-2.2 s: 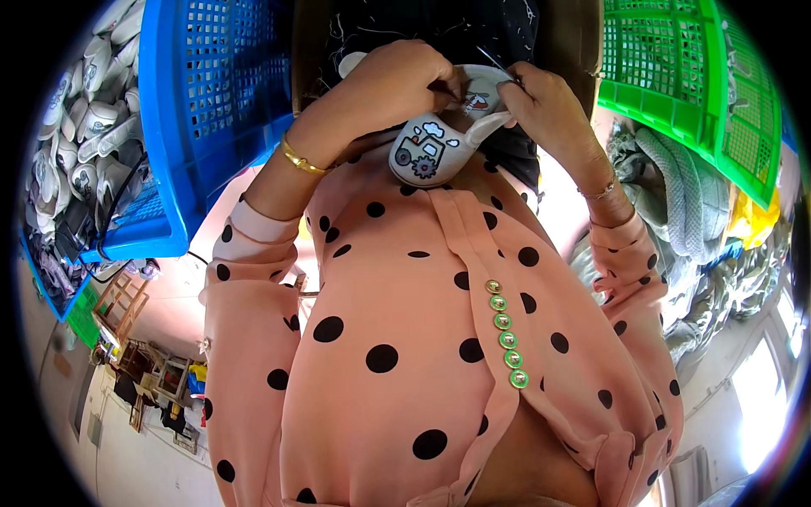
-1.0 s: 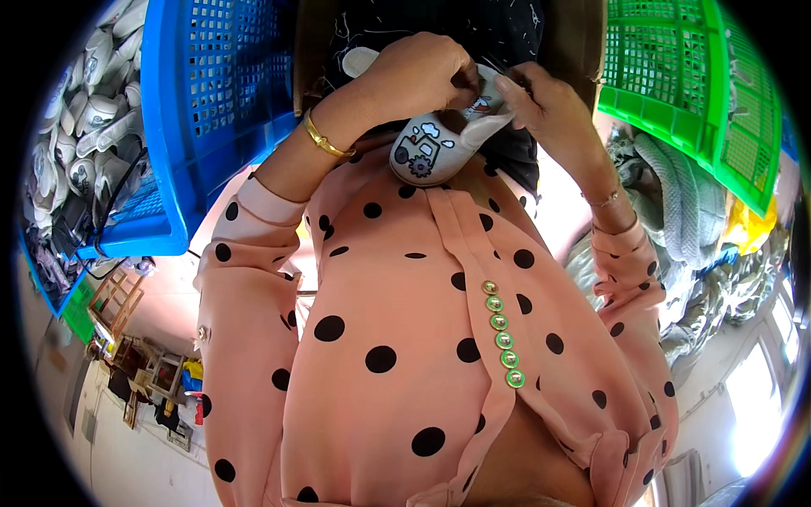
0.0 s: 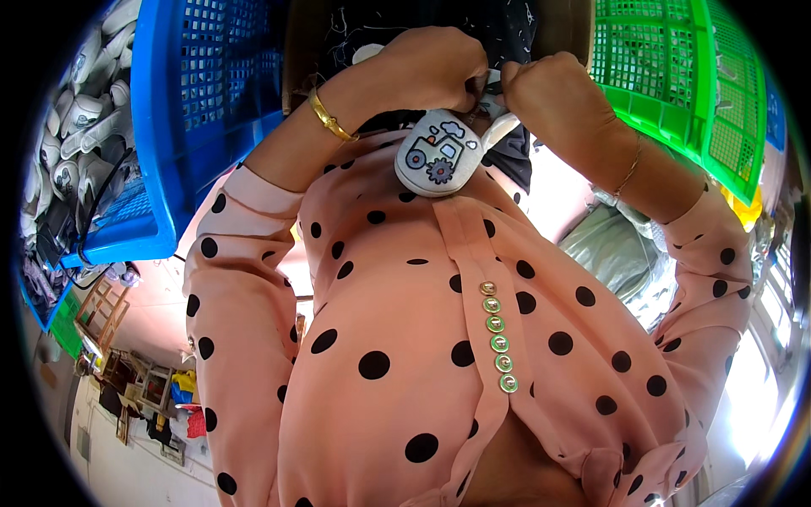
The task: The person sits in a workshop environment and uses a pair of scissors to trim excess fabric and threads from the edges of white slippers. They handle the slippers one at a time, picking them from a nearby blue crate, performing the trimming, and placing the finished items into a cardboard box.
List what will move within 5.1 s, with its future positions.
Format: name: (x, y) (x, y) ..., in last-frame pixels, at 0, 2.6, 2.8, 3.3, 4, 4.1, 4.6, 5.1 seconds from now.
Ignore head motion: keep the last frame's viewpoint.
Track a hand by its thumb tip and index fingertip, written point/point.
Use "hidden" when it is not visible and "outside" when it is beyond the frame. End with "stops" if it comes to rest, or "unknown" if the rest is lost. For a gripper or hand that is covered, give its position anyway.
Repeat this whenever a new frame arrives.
small white slipper with cartoon print: (454, 137) (491, 101) (493, 100) (473, 119) (517, 73) (611, 20) hidden hidden
small thread-snipping scissors: (494, 84) (522, 104) (530, 105) (537, 115) (571, 75) (576, 70) (599, 45) (607, 33)
left hand: (461, 100)/(466, 91) (464, 133)/(479, 119) (464, 139)/(480, 126) (443, 173)/(469, 155) (197, 31)/(177, 2) (84, 96)/(86, 77) unknown
right hand: (537, 96)/(532, 94) (508, 115)/(507, 79) (515, 112)/(511, 79) (514, 121)/(517, 115) (566, 66)/(554, 44) (668, 46)/(651, 42) (623, 37)/(587, 34) (580, 27)/(561, 27)

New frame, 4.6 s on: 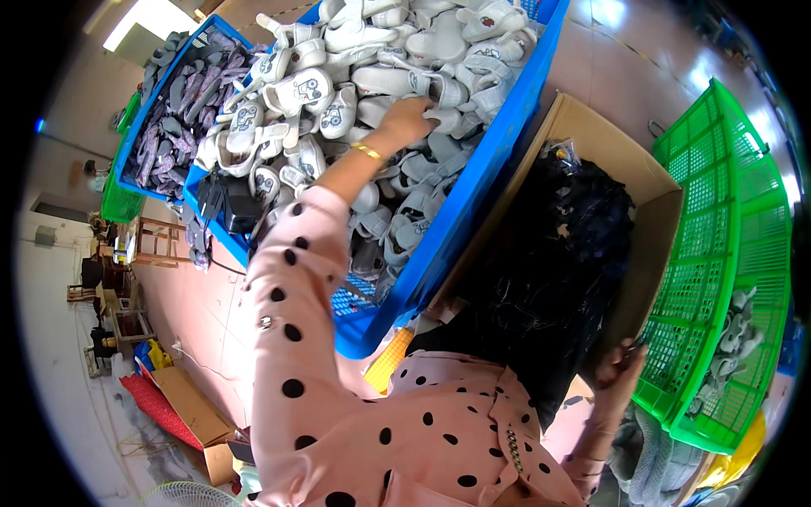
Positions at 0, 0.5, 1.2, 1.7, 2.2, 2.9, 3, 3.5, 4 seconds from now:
small white slipper with cartoon print: hidden hidden (546, 381) (541, 380) (536, 391) (539, 373) (535, 372) (537, 368) (533, 365)
small thread-snipping scissors: (630, 352) (632, 351) (574, 366) (575, 383) (564, 396) (563, 374) (558, 371) (571, 361) hidden
left hand: (439, 120)/(430, 108) (389, 74)/(394, 59) (596, 386)/(602, 386) (535, 400)/(540, 384) (536, 376)/(552, 364) (546, 353)/(545, 348) (549, 347)/(546, 343) (545, 355)/(546, 347) (535, 352)/(532, 345)
right hand: (647, 348)/(626, 344) (617, 348)/(607, 346) (559, 369)/(545, 377) (556, 383)/(544, 399) (545, 394)/(532, 406) (545, 374)/(532, 387) (545, 373)/(532, 387) (563, 365)/(564, 356) (532, 363)/(552, 353)

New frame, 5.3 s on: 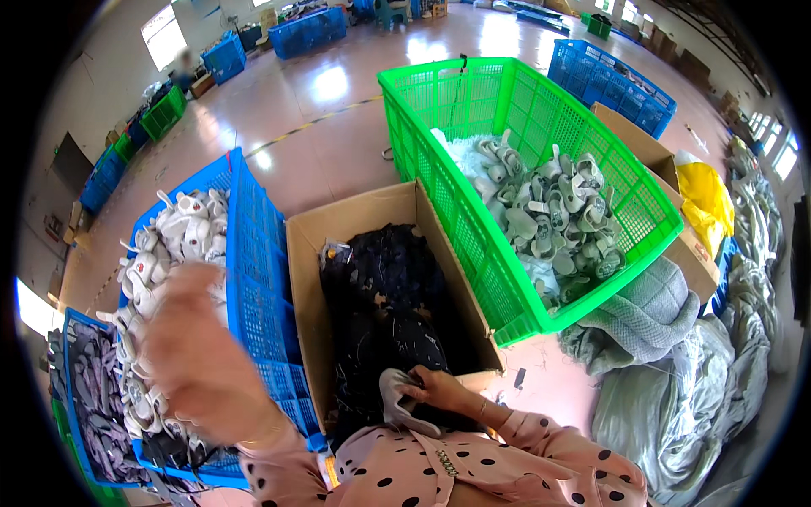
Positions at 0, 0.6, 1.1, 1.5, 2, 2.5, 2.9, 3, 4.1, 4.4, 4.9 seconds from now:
small white slipper with cartoon print: (400, 398) (377, 405) (376, 403) (378, 406) (379, 407) (381, 406) (381, 405) (380, 405) (376, 405) (372, 383) (386, 409)
small thread-snipping scissors: (416, 379) (397, 398) (396, 396) (397, 398) (398, 400) (399, 397) (400, 396) (398, 397) (396, 395) (403, 399) (415, 405)
left hand: (164, 391)/(176, 299) (397, 411)/(403, 394) (395, 412)/(400, 401) (390, 420)/(394, 414) (384, 438)/(388, 435) (379, 440)/(384, 440) (381, 441)/(385, 443) (381, 441)/(386, 444) (286, 441)/(321, 416) outside (338, 405)/(337, 407)
right hand: (402, 390)/(412, 377) (401, 406)/(406, 398) (402, 405)/(408, 398) (400, 406)/(407, 397) (400, 407)/(407, 399) (401, 405)/(408, 397) (402, 405)/(409, 397) (400, 404)/(408, 396) (393, 403)/(403, 395) (400, 400)/(410, 391) (408, 410)/(411, 403)

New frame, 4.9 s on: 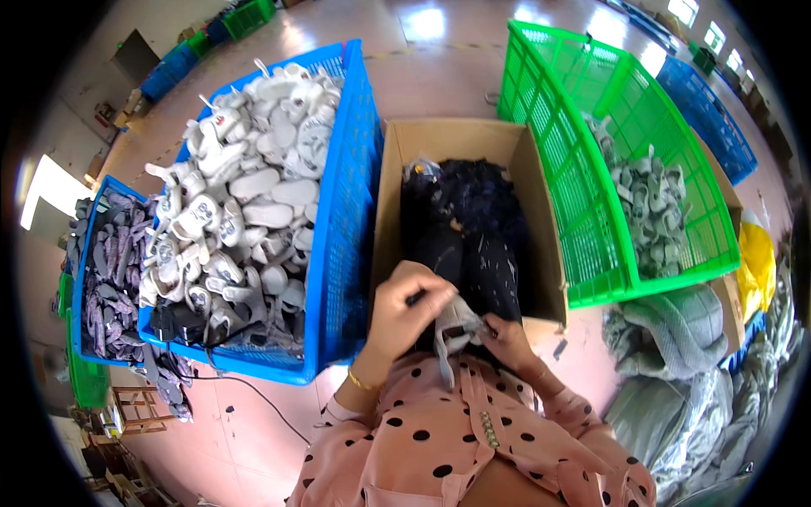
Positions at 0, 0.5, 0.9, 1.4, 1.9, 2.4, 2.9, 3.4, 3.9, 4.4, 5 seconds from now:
small white slipper with cartoon print: (456, 326) (464, 327) (462, 332) (461, 324) (467, 328) (475, 332) (478, 337) stops
small thread-snipping scissors: (488, 330) (499, 332) (491, 324) (483, 307) (476, 309) (485, 309) (506, 321) (497, 324) stops
left hand: (445, 292)/(444, 294) (461, 337)/(460, 299) (455, 320)/(463, 306) (457, 296)/(458, 294) (465, 295)/(464, 294) (450, 287)/(457, 283) (457, 332)/(460, 326) (458, 305)/(458, 314) (465, 330)/(464, 322) (463, 321)/(465, 322) (466, 323)/(462, 323)
right hand: (479, 333)/(484, 327) (487, 335)/(487, 327) (475, 329)/(480, 314) (480, 316)/(496, 315) (473, 317)/(493, 318) (478, 320)/(486, 308) (487, 329)/(487, 313) stops

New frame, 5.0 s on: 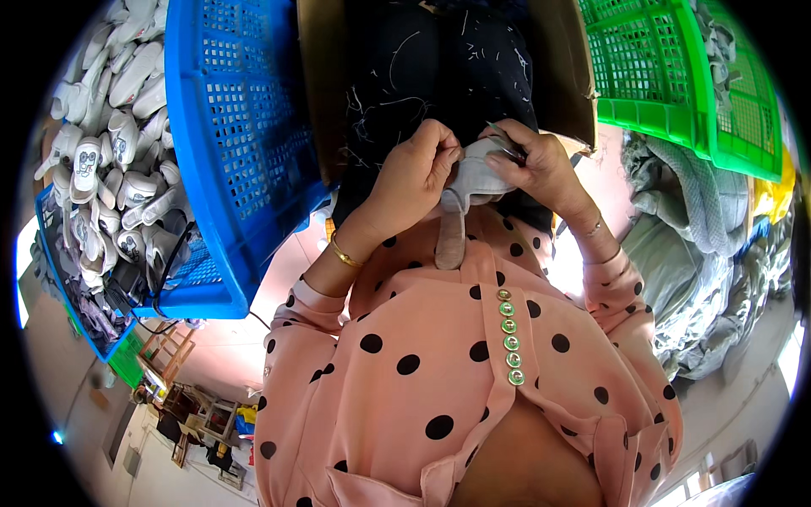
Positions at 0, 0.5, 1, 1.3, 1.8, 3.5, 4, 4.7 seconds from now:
small white slipper with cartoon print: (479, 172) (473, 174) (481, 175) (488, 184) (480, 194) (447, 245) stops
small thread-snipping scissors: (509, 146) (509, 145) (513, 154) (519, 162) (500, 159) (488, 188) (470, 203) (469, 202)
left hand: (458, 151)/(452, 152) (438, 172)/(439, 162) (461, 166)/(436, 167) (485, 137)/(473, 167) (477, 137)/(470, 172) (432, 185)/(447, 195) stops
right hand: (493, 160)/(491, 137) (493, 159)/(492, 135) (494, 165)/(499, 138) (501, 176)/(520, 145) (503, 173)/(538, 163) (467, 214)/(482, 185) (469, 221)/(510, 203) (466, 217)/(504, 201)

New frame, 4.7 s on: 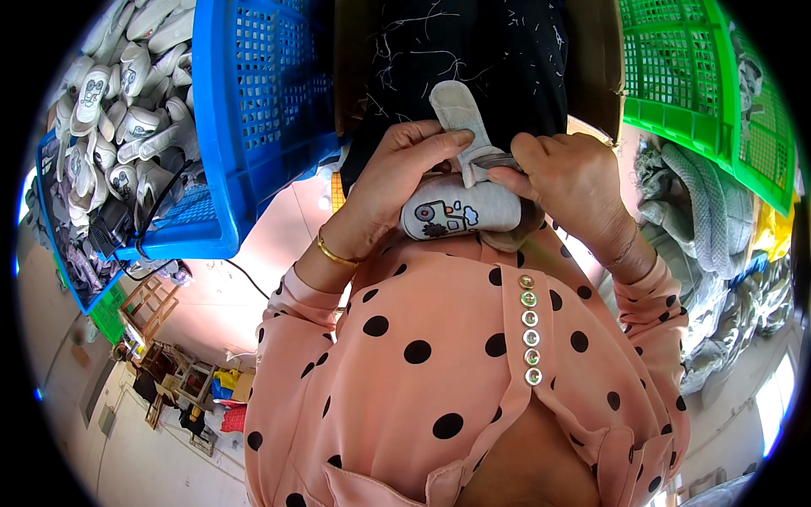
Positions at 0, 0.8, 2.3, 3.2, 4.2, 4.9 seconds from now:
small white slipper with cartoon print: (471, 203) (477, 195) (484, 136) (485, 131) (492, 116) (504, 127)
small thread-snipping scissors: (499, 161) (525, 123) (545, 61) (507, 68) (567, 63) (568, 53)
left hand: (464, 133)/(475, 147) (472, 127)/(472, 126) (485, 83)/(461, 25) (474, 67)/(470, 63) (483, 45)/(484, 36) (497, 50)/(497, 35)
right hand: (494, 177)/(536, 166) (497, 146)/(493, 140) (520, 62)/(521, 88) (508, 82)/(548, 79) (539, 86)/(585, 67) (552, 74)/(607, 63)

